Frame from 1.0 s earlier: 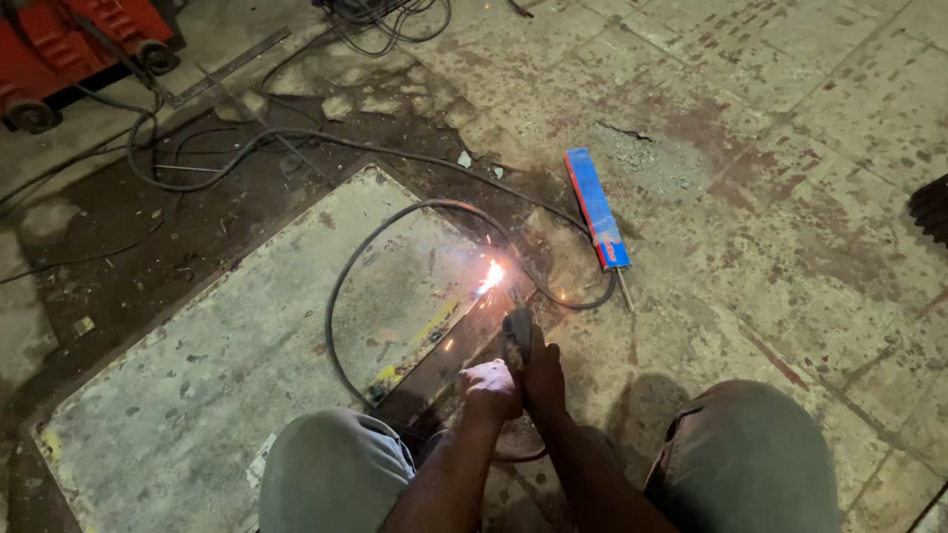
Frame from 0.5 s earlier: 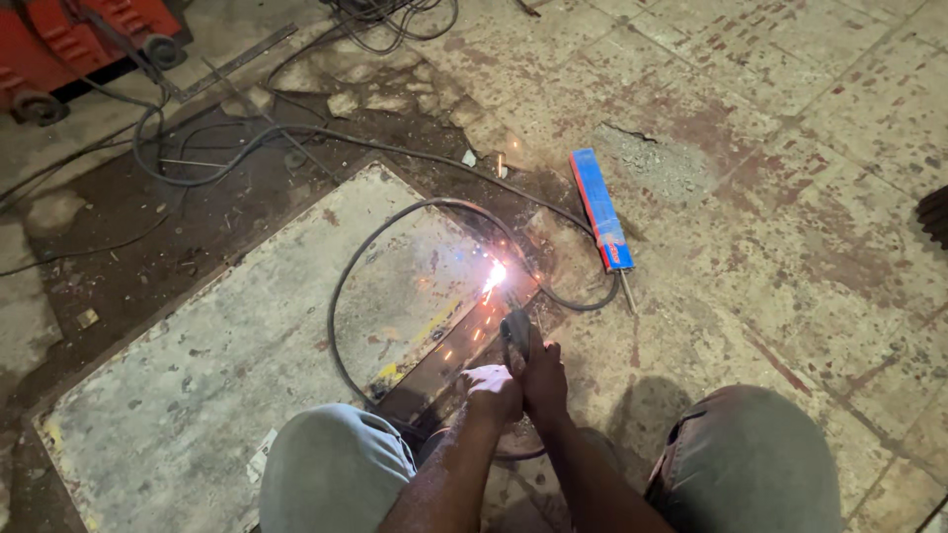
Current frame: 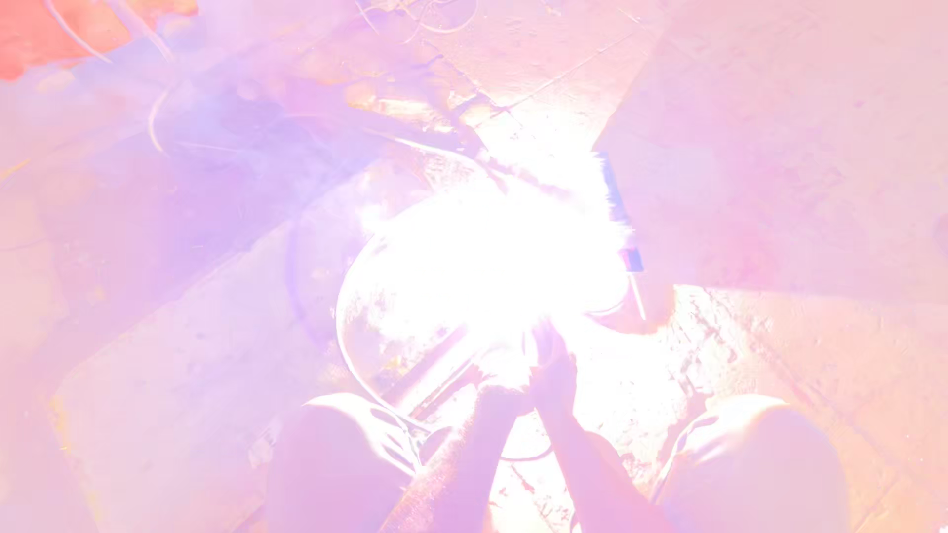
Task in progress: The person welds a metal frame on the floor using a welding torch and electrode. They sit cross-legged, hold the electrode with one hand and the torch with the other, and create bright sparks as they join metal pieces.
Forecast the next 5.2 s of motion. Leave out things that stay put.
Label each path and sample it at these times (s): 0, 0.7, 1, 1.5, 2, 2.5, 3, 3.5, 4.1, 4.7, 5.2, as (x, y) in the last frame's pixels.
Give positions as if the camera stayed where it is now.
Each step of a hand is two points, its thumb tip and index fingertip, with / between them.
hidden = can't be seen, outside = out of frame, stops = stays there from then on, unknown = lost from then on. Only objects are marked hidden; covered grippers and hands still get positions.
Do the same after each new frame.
black and orange electrode holder: (530, 341) (539, 322) (541, 321) (542, 323) (545, 320) (538, 316) (538, 321) (560, 323) hidden hidden hidden
left hand: (527, 391)/(516, 371) (534, 395)/(520, 364) (527, 393)/(518, 367) (525, 390)/(517, 372) (525, 384)/(517, 369) (525, 384)/(517, 368) (524, 386)/(516, 370) (523, 390)/(514, 372) (434, 438)/(420, 418) (413, 476)/(398, 453) (471, 452)/(460, 425)
right hand: (517, 348)/(554, 320) (515, 349)/(555, 322) (518, 344)/(555, 320) (517, 348)/(556, 323) (521, 343)/(552, 324) (513, 344)/(548, 318) (514, 347)/(548, 323) (540, 337)/(564, 332) (455, 316)/(476, 304) unknown

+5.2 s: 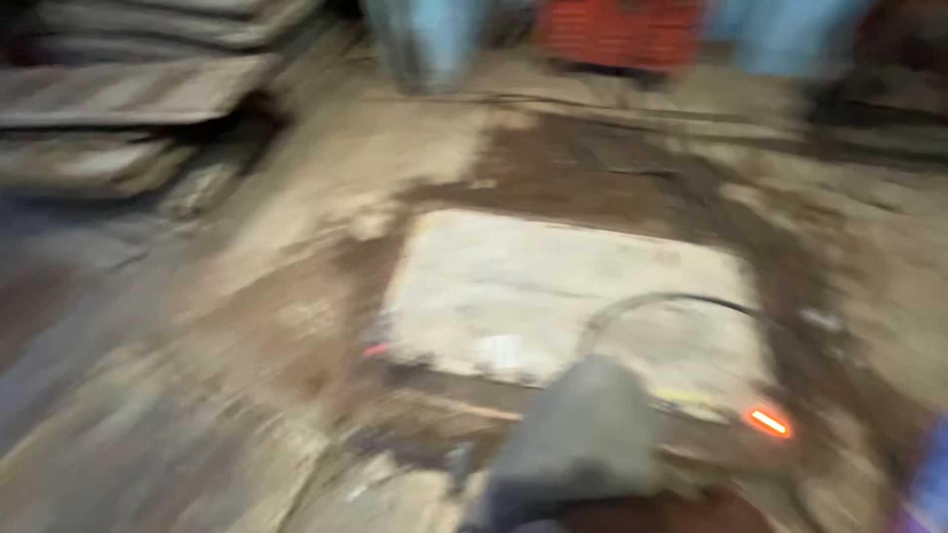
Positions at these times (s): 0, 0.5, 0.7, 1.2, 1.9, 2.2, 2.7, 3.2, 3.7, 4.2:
left hand: (628, 502)/(632, 475) outside outside outside/(784, 524) outside/(756, 517) outside/(757, 523) outside/(752, 529) outside/(760, 531) (873, 529)/(856, 464) outside/(868, 466)
right hand: (727, 422)/(740, 438) outside outside outside (765, 526)/outside (758, 522)/outside (756, 526)/outside (772, 516)/outside outside outside

